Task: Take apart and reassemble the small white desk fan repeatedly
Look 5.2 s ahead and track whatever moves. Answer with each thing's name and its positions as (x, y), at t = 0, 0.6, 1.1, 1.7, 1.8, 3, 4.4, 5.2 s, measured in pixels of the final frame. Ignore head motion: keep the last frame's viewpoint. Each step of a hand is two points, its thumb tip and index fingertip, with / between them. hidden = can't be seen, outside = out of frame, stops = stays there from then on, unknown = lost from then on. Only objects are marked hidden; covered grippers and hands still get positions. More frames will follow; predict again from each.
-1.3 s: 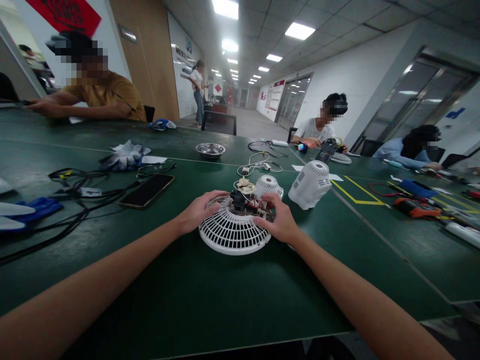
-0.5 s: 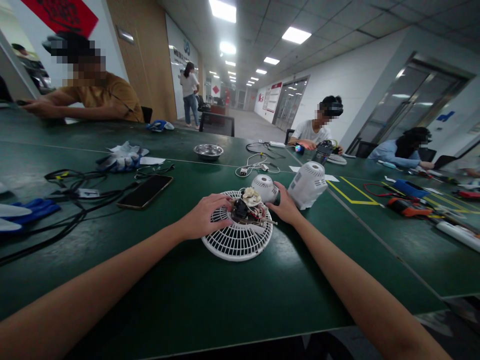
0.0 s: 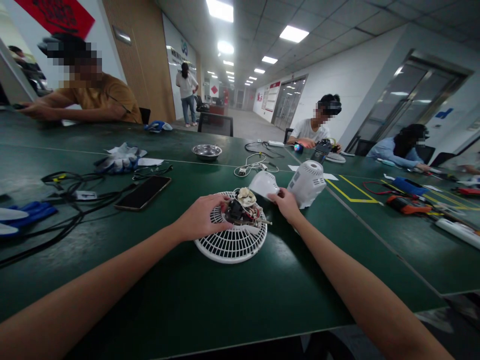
white fan grille with motor: (232, 228) (230, 225) (229, 234) (229, 236) (228, 237) (227, 238) (233, 234) (234, 237)
white vented motor cover: (264, 186) (258, 185) (242, 201) (243, 204) (243, 204) (244, 204) (239, 206) (240, 207)
left hand: (234, 227)/(226, 213) (228, 220)/(223, 188) (230, 225)/(228, 188) (232, 226)/(230, 198) (232, 227)/(231, 199) (234, 222)/(232, 201) (229, 230)/(228, 179) (235, 232)/(237, 188)
right hand: (270, 194)/(272, 189) (262, 205)/(268, 184) (255, 216)/(257, 188) (251, 227)/(253, 190) (250, 227)/(253, 189) (249, 222)/(254, 186) (245, 230)/(251, 189) (250, 232)/(248, 193)

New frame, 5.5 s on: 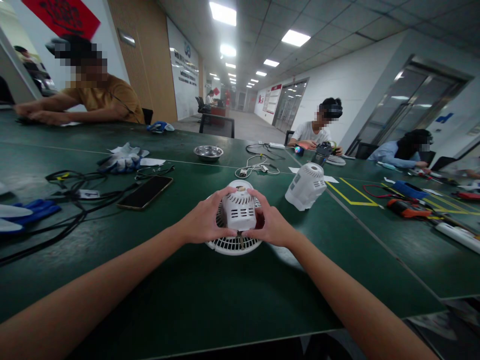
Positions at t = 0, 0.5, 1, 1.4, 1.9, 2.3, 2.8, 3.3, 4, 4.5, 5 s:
white fan grille with motor: (235, 237) (232, 233) (228, 235) (227, 234) (225, 236) (225, 236) (225, 237) (233, 236) (233, 236) (235, 222) (233, 211)
white vented motor cover: (241, 208) (242, 203) (240, 203) (242, 204) (241, 205) (241, 205) (241, 204) (240, 207) (240, 209) (245, 198) (254, 189)
left hand: (236, 233)/(237, 189) (237, 223)/(229, 180) (235, 226)/(229, 187) (234, 226)/(231, 200) (233, 222)/(230, 203) (233, 222)/(232, 201) (231, 221)/(230, 203) (233, 234)/(232, 181) (235, 231)/(237, 188) (231, 214)/(230, 184) (205, 188)/(213, 184)
right hand: (244, 235)/(248, 190) (243, 227)/(254, 185) (244, 224)/(253, 190) (250, 222)/(256, 189) (250, 222)/(254, 188) (249, 223)/(253, 187) (246, 226)/(253, 186) (248, 232)/(252, 191) (250, 232)/(249, 192) (250, 216)/(259, 182) (255, 210)/(266, 185)

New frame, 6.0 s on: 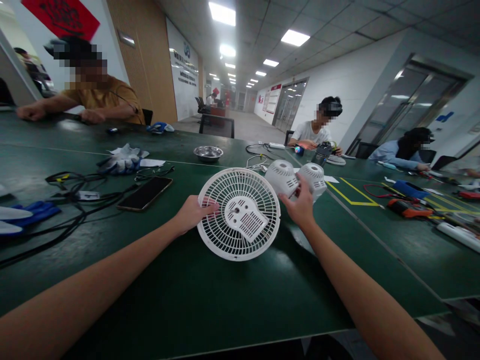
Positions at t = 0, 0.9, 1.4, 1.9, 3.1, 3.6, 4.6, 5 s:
white vented motor cover: (282, 179) (319, 171) (317, 171) (320, 170) (282, 195) (282, 195) (288, 198) (288, 196)
white vented motor cover with label: (313, 178) hidden hidden hidden (313, 178) (337, 159) (308, 168) (306, 168)
stack of white motor covers: (308, 185) (308, 185) (308, 185) (308, 185) (307, 186) (321, 167) (301, 179) (300, 178)
right hand: (280, 194)/(296, 174) (316, 181)/(333, 167) (309, 185)/(331, 170) (312, 184)/(336, 169) (302, 191)/(321, 181) (305, 180)/(323, 178) (293, 192)/(311, 186) (291, 192)/(309, 185)

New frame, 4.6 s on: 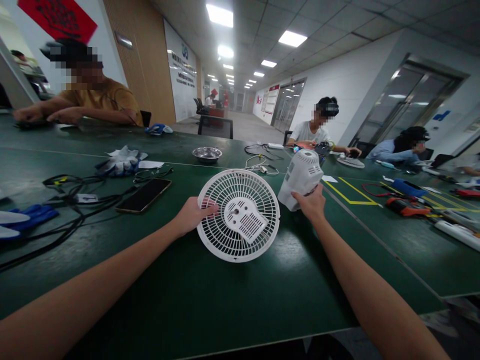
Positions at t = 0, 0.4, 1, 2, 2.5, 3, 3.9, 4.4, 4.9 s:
white fan grille with motor: (238, 215) (239, 214) (240, 214) (241, 214) (240, 215) (243, 210) (232, 232) (234, 232) (231, 229)
white vented motor cover with label: (307, 168) (305, 169) (316, 170) (272, 186) hidden hidden (261, 191) stops
left hand: (219, 206)/(219, 208) (220, 206)/(219, 208) (220, 206)/(219, 208) (219, 207)/(219, 208) (219, 206)/(218, 208) (213, 199)/(211, 196) (231, 228)/(234, 204) (236, 233)/(237, 201) (231, 227)/(229, 192)
right hand: (293, 192)/(311, 186) (291, 193)/(309, 186) (307, 184)/(327, 175) (272, 200)/(283, 186) unknown

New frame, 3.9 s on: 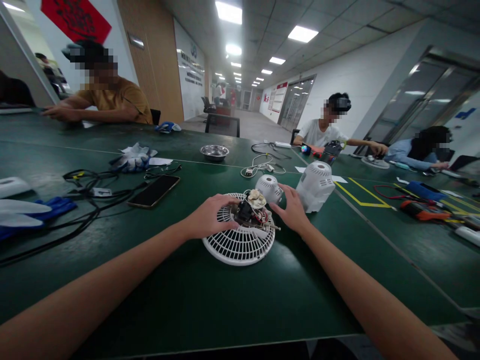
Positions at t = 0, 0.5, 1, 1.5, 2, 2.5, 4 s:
white fan grille with motor: (239, 230) (241, 230) (238, 227) (234, 226) (234, 236) stops
white vented motor cover with label: (269, 190) (266, 189) (269, 189) (262, 186) (244, 207) stops
left hand: (238, 226)/(241, 202) (243, 231)/(244, 199) (238, 225)/(237, 190) (229, 223)/(232, 187) (234, 228)/(238, 191) (238, 224)/(238, 197) (243, 228)/(238, 193)
right hand: (273, 203)/(277, 185) (269, 204)/(276, 182) (285, 192)/(276, 192) (272, 207)/(281, 181) (258, 227)/(259, 192) (254, 228)/(260, 189) (250, 224)/(259, 196)

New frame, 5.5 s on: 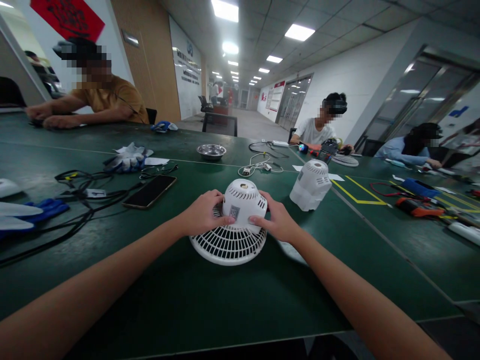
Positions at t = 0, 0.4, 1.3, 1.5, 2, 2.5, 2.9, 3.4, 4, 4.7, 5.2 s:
white fan grille with motor: (228, 237) (228, 236) (236, 234) (237, 236) (237, 235) (238, 223) (235, 211) (246, 209) (231, 200) stops
white vented motor cover with label: (245, 205) (245, 205) (242, 206) (243, 206) (242, 208) (251, 197) (258, 189) (271, 191) (282, 193) (284, 195) (305, 200)
stack of white motor covers: (311, 186) (311, 186) (311, 186) (311, 186) (311, 186) (311, 186) (311, 186) (311, 186) (312, 184) (295, 176) (318, 180)
left hand: (235, 221)/(233, 205) (236, 219)/(232, 204) (235, 230)/(235, 180) (237, 230)/(238, 184) (237, 230)/(238, 186) (234, 213)/(233, 183) (207, 183)/(215, 182) (223, 196)/(222, 199) (212, 193)/(212, 195) stops
right hand: (251, 219)/(252, 193) (249, 220)/(253, 193) (254, 230)/(252, 189) (254, 230)/(251, 190) (253, 229)/(249, 192) (258, 215)/(262, 182) (259, 207)/(268, 183) unknown

